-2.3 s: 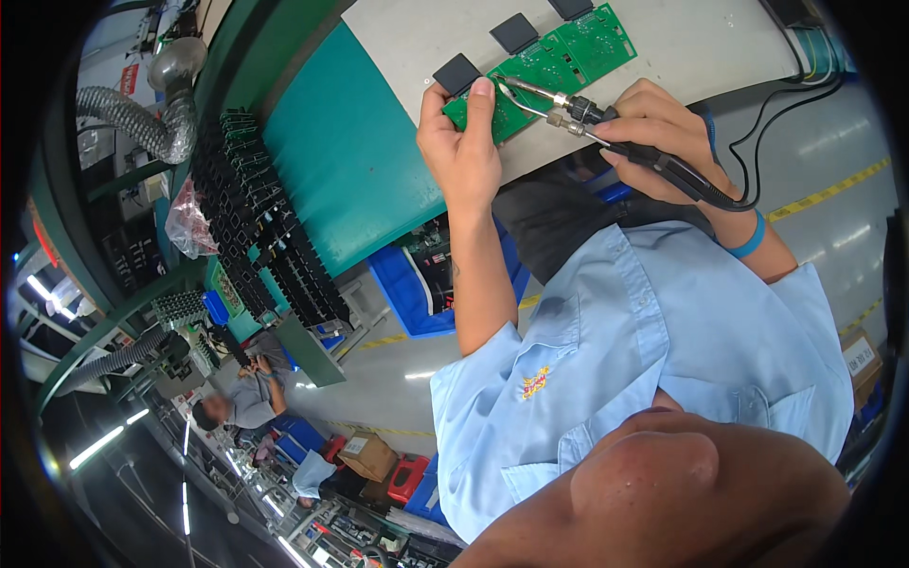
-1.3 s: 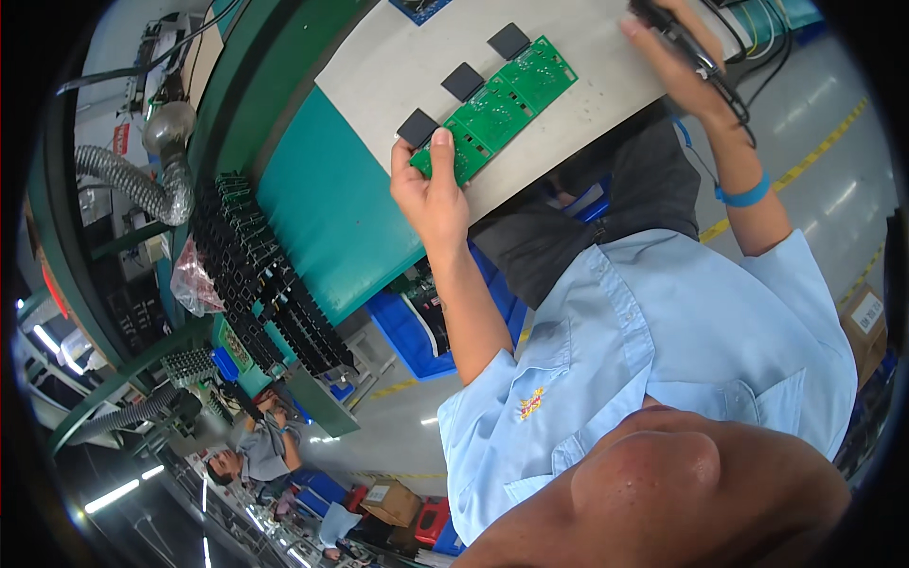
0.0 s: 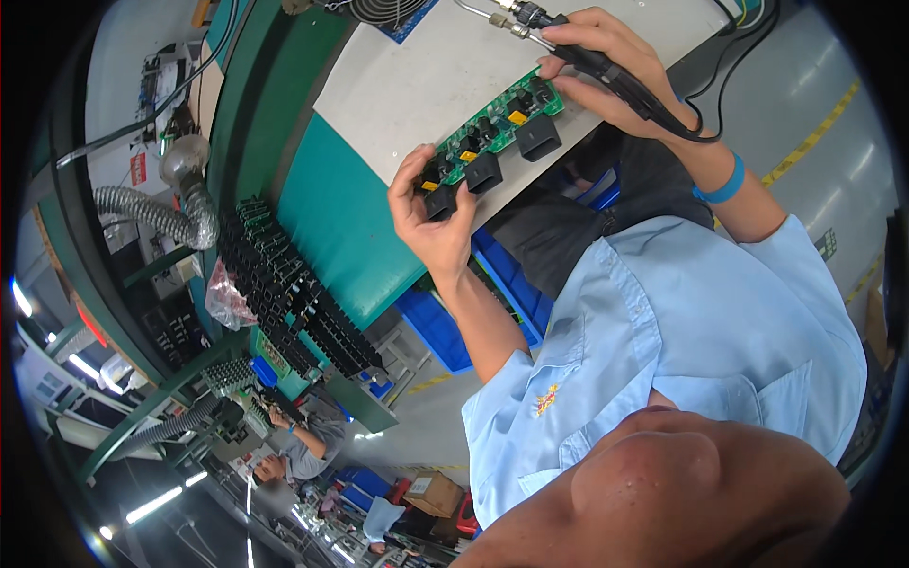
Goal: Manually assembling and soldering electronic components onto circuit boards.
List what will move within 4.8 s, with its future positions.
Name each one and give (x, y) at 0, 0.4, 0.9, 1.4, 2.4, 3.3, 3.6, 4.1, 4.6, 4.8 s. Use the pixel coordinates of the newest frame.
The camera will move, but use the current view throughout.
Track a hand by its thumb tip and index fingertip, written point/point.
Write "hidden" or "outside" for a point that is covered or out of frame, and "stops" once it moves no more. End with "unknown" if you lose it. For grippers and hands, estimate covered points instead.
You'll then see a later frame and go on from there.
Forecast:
black soldering iron with solder feed tube: (585, 60) (584, 64) (587, 66) (608, 85) (622, 87) (619, 106) (618, 102) (637, 7) (610, 32) (613, 31)
green circuit board with three black sockets: (486, 136) (485, 146) (518, 109) (488, 130) (480, 131) (470, 142) (469, 141) (471, 138) (462, 116) (457, 114)
left hand: (464, 189)/(425, 163) (472, 191)/(425, 157) (512, 144)/(488, 69) (480, 75)/(473, 43) (484, 70)/(470, 37) (486, 67)/(470, 35) (487, 64)/(472, 31) (488, 64)/(471, 34) (488, 52)/(462, 15) (453, 70)/(414, 44)
right hand: (554, 74)/(543, 35) (554, 77)/(539, 39) (550, 80)/(535, 37) (586, 96)/(579, 60) (603, 103)/(593, 80) (601, 115)/(586, 96) (600, 112)/(585, 93) (575, 15)/outside (560, 31)/outside (563, 31)/outside

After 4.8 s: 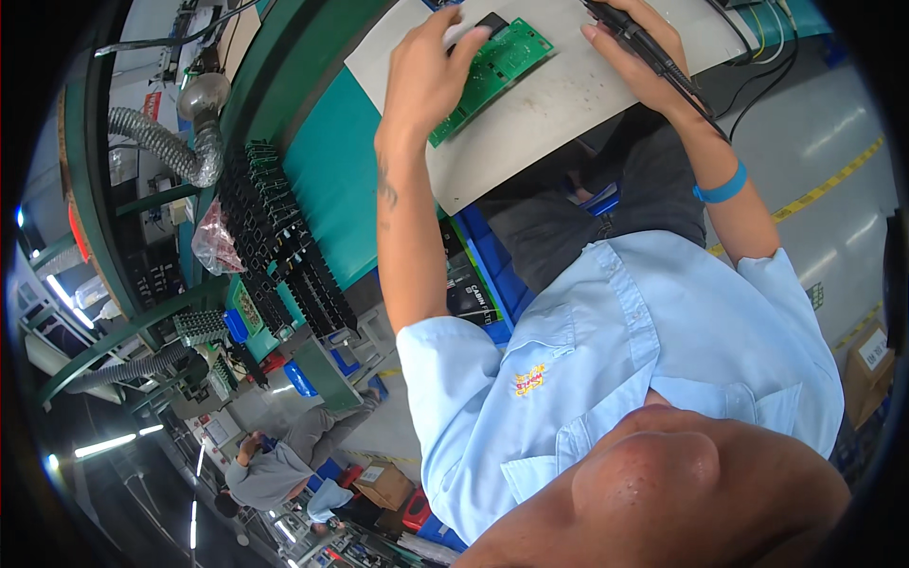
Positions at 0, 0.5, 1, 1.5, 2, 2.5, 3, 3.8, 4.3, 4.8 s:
black soldering iron with solder feed tube: (639, 43) (638, 38) (618, 32) (614, 25) (612, 38) (605, 33) (633, 38) (683, 21) (712, 14) hidden
green circuit board with three black sockets: (486, 77) (468, 76) (265, 26) (265, 26) outside outside hidden hidden hidden hidden
left hand: (486, 47)/(456, 18) (460, 139)/(408, 84) (339, 96)/(308, 95) (344, 65)/(311, 66) outside outside (447, 274)/(453, 276) (444, 262)/(439, 265) (380, 227)/(380, 206) (418, 248)/(418, 235)

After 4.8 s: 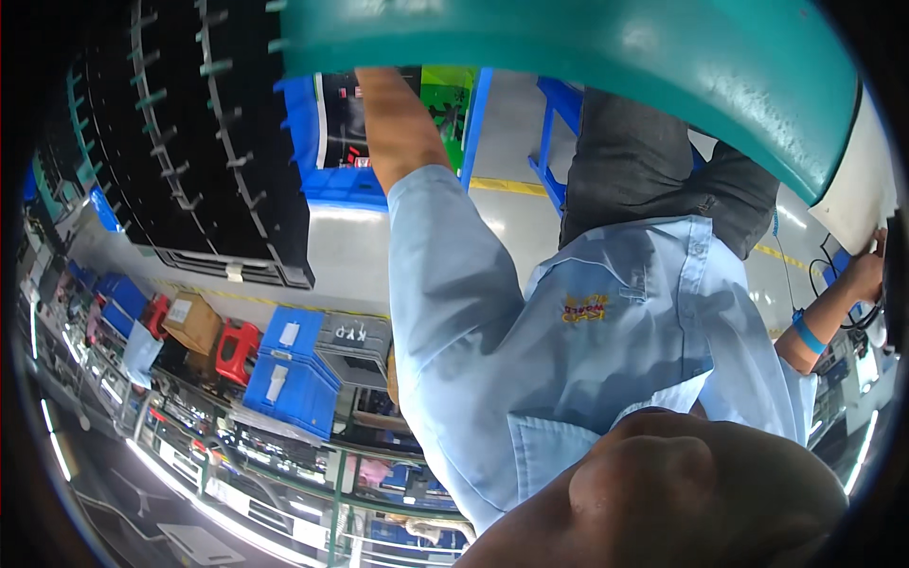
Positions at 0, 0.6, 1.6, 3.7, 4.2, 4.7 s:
black soldering iron with solder feed tube: hidden hidden (875, 209) hidden hidden (862, 238)
left hand: (351, 32)/(363, 12) (337, 109)/(339, 95) unknown

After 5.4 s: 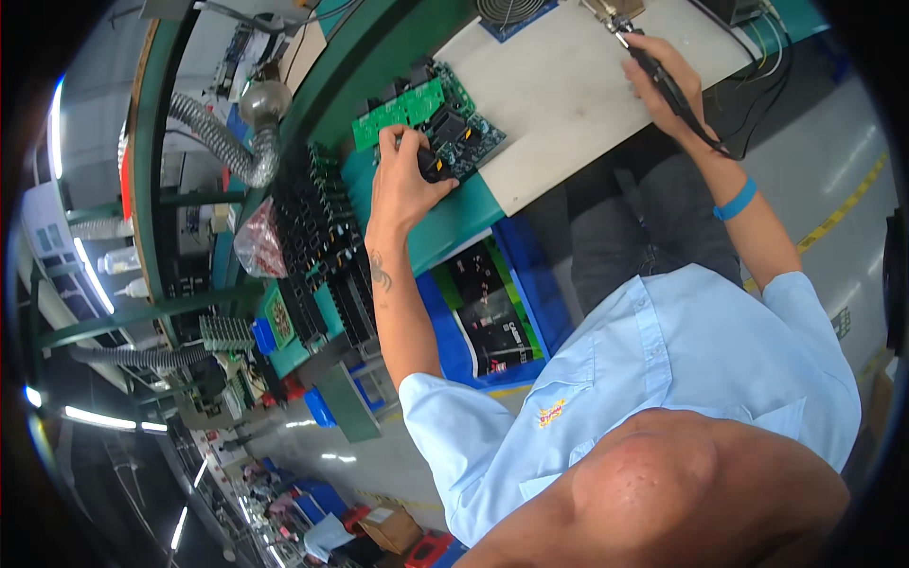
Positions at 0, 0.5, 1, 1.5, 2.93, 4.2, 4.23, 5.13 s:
black soldering iron with solder feed tube: (650, 68) (642, 75) (647, 69) (636, 51) (626, 55) (637, 59) (639, 60) (684, 48)
green circuit board with three black sockets: (457, 141) (445, 145) (504, 133) (565, 88) (583, 85) (578, 95) (580, 94) (507, 74)
green circuit board with three black sockets: (469, 153) (452, 159) (439, 154) (422, 149) stops
left hand: (445, 186)/(423, 150) (431, 182)/(415, 155) (495, 168)/(465, 132) (566, 101)/(539, 60) (436, 137)/(433, 117) (575, 145)/(533, 88) (577, 146)/(534, 89) (535, 112)/(474, 89)
right hand: (633, 67)/(628, 41) (621, 76)/(620, 48) (627, 68)/(619, 41) (609, 73)/(600, 24) (604, 76)/(603, 31) (613, 83)/(615, 35) (613, 84)/(615, 36) (646, 58)/(667, 20)

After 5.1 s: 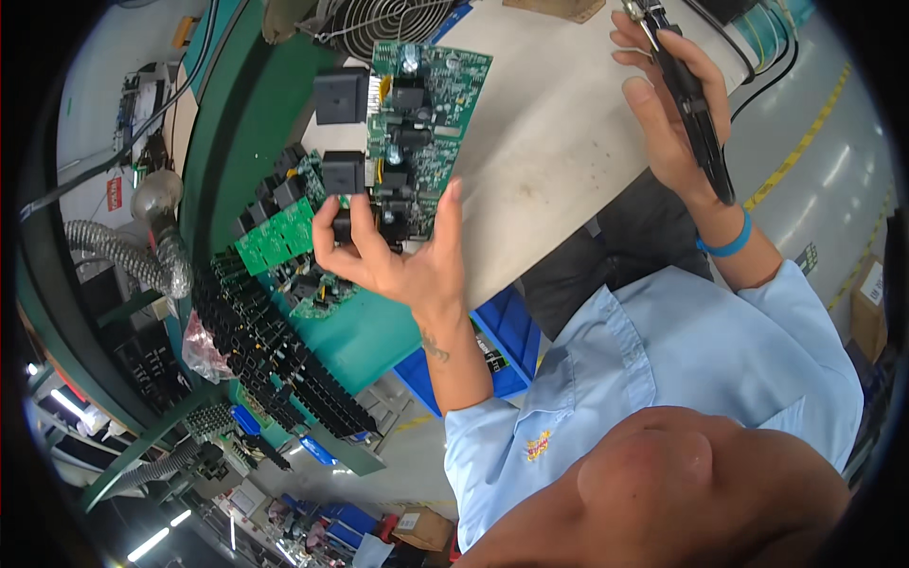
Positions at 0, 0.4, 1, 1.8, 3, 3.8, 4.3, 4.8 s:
black soldering iron with solder feed tube: (679, 78) (663, 85) (629, 87) (627, 92) (645, 131) (611, 169) (615, 169) (589, 234)
green circuit board with three black sockets: (412, 142) (446, 131) (495, 138) (516, 132) (516, 213) (501, 208) (504, 206) (485, 236)
left hand: (461, 184)/(372, 186) (471, 172)/(400, 156) (516, 180)/(440, 141) (523, 159)/(505, 106) (533, 200)/(548, 197) (531, 237)/(522, 210) (532, 221)/(520, 198) (540, 258)/(481, 233)
right hand: (618, 89)/(656, 33) (605, 82)/(630, 27) (580, 100)/(582, 40) (577, 120)/(586, 57) (600, 182)/(615, 106) (588, 213)/(581, 163) (590, 215)/(581, 162) (564, 279)/(546, 238)

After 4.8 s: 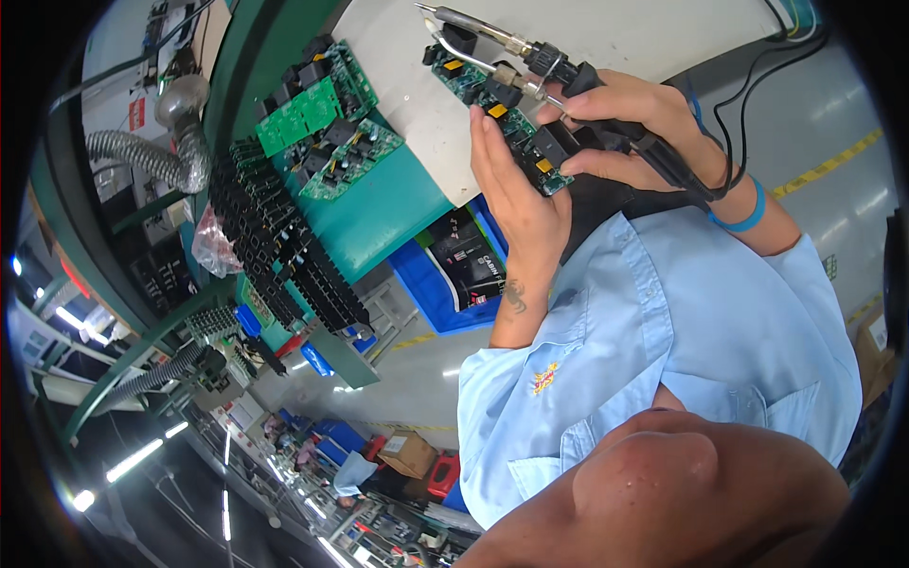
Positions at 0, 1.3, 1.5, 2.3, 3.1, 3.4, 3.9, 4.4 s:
black soldering iron with solder feed tube: (604, 119) (676, 40) (667, 28) outside outside (624, 175) (663, 157) (617, 195)
green circuit board with three black sockets: (500, 116) (537, 137) (538, 122) (540, 49) stops
blue and yellow desoldering pump: hidden hidden hidden hidden (183, 473) (573, 228) (597, 224) (564, 235)
left hand: (557, 160)/(497, 114) (525, 185)/(492, 129) (516, 170)/(495, 120) (143, 105)/(82, 168) outside (585, 240)/(539, 192) (578, 248)/(561, 230) (592, 218)/(587, 209)
right hand: (575, 168)/(556, 109) (578, 49)/outside (578, 44)/outside outside outside (599, 250)/(576, 175) (657, 192)/(642, 154) (614, 243)/(590, 197)

